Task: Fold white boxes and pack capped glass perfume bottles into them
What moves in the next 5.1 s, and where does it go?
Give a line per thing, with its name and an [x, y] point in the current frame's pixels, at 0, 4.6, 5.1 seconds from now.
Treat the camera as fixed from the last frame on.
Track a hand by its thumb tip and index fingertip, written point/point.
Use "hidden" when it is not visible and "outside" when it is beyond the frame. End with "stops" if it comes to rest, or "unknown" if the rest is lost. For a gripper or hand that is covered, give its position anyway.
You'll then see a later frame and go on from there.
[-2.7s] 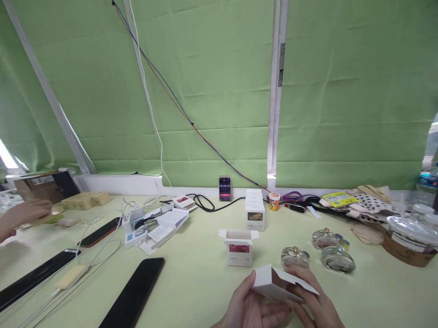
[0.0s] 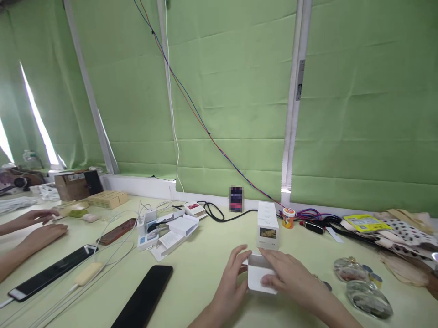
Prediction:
right hand: [265, 275]/[259, 255] outside/[351, 315] outside

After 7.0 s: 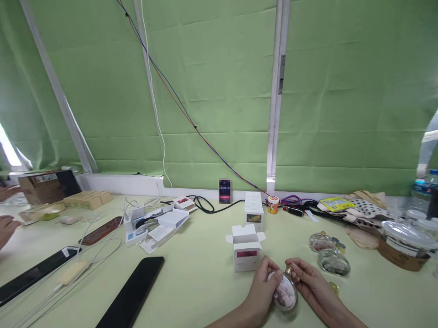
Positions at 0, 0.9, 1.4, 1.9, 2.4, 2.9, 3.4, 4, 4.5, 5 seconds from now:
round glass perfume bottle with pink label: [285, 292] [284, 296] [284, 297] [285, 301] [286, 303] [285, 296] [285, 301] [287, 306] [283, 295] [284, 302]
small gold collar ring: [289, 272] [290, 272] [291, 275] [293, 282] [294, 285] [292, 273] [293, 280] [296, 288] [291, 273] [291, 283]
left hand: [284, 271]/[278, 275] [284, 273]/[278, 276] [285, 274]/[279, 277] [289, 279]/[281, 281] [291, 282]/[282, 283] [286, 275]/[280, 277] [289, 279]/[281, 280] [293, 286]/[284, 284] [284, 273]/[278, 276] [290, 282]/[281, 281]
right hand: [293, 266]/[289, 262] [291, 269]/[288, 269] [293, 273]/[289, 275] [290, 273]/[291, 285] [292, 273]/[303, 296] [301, 262]/[290, 274] [292, 274]/[291, 283] [294, 275]/[308, 297] [298, 271]/[287, 265] [293, 276]/[293, 289]

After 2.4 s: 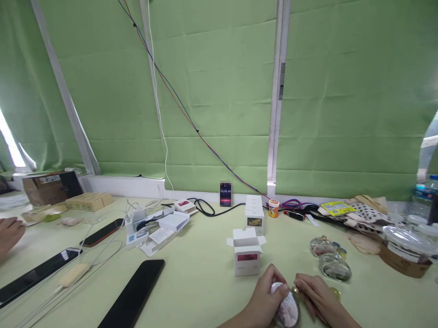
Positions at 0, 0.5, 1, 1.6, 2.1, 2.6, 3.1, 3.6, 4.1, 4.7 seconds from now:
round glass perfume bottle with pink label: [287, 308] [286, 301] [286, 307] [288, 311] [284, 300] [285, 308] [288, 295] [289, 285] stops
gold perfume cap: [335, 293] [335, 293] [335, 293] [335, 293] [335, 293] [335, 293] [327, 282] [320, 272] [296, 277] [295, 278]
small gold collar ring: [296, 290] [293, 278] [294, 285] [297, 293] [292, 278] [293, 288] [291, 272] [288, 270] hidden hidden
left hand: [292, 287]/[284, 287] [287, 279]/[281, 282] [290, 283]/[282, 285] [294, 290]/[285, 289] [285, 277]/[279, 280] [291, 287]/[282, 286] [289, 283]/[281, 277] [287, 293]/[284, 269] [294, 298]/[289, 270] [292, 303]/[293, 277]
right hand: [293, 277]/[304, 301] [302, 266]/[291, 279] [293, 279]/[292, 288] [295, 280]/[310, 303] [299, 275]/[288, 269] [294, 280]/[295, 294] [308, 274]/[299, 263] [319, 275]/[316, 274] [301, 277]/[286, 264] [293, 291]/[284, 264]

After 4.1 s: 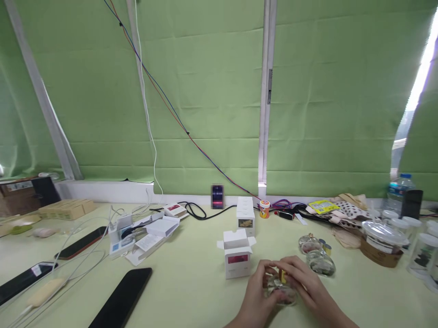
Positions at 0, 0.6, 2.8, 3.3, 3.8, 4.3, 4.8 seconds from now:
round glass perfume bottle with pink label: [281, 290] [279, 287] [283, 298] [284, 303] [280, 299] [277, 303] [277, 296]
gold perfume cap: [283, 276] [283, 276] [281, 282] [282, 286] [280, 280] [281, 280] [276, 268]
left hand: [283, 297]/[278, 269] [281, 303]/[282, 277] [279, 308]/[287, 273] [281, 314]/[283, 272] [281, 324]/[270, 265] [275, 313]/[273, 281] [277, 297]/[266, 278]
right hand: [289, 276]/[275, 264] [282, 291]/[274, 264] unknown

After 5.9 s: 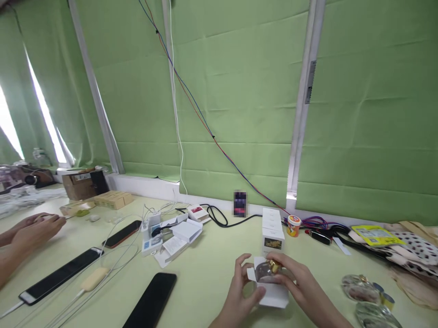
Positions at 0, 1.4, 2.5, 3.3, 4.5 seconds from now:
left hand: [262, 287]/[252, 259] [261, 281]/[248, 270] [263, 285]/[258, 266] [261, 283]/[261, 280] [259, 280]/[263, 281]
right hand: [277, 273]/[265, 260] [291, 261]/[285, 260] [277, 272]/[276, 283] [286, 258]/[274, 258] [279, 266]/[281, 275]

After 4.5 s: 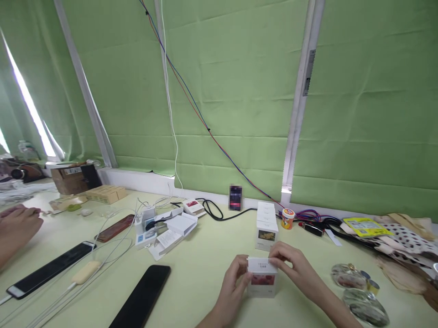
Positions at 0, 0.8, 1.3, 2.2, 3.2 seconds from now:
left hand: [251, 271]/[255, 272] [254, 275]/[247, 255] [255, 276]/[252, 258] [252, 272]/[256, 263] [255, 276]/[248, 255]
right hand: [271, 257]/[273, 266] [268, 254]/[266, 263] [267, 254]/[263, 264] [269, 257]/[261, 259] [265, 314]/[266, 247]

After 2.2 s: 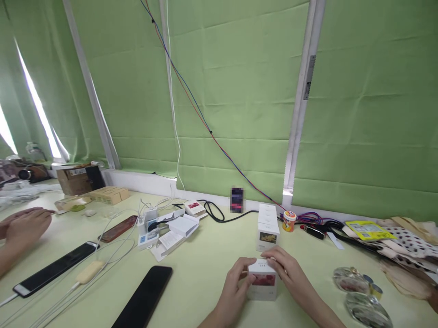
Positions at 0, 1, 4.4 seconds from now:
white box with pink flower print: [262, 280] [259, 282] [253, 283]
left hand: [253, 273]/[257, 264] [257, 278]/[249, 257] [240, 264]/[241, 253]
right hand: [270, 259]/[262, 260] [266, 316]/[267, 249] unknown

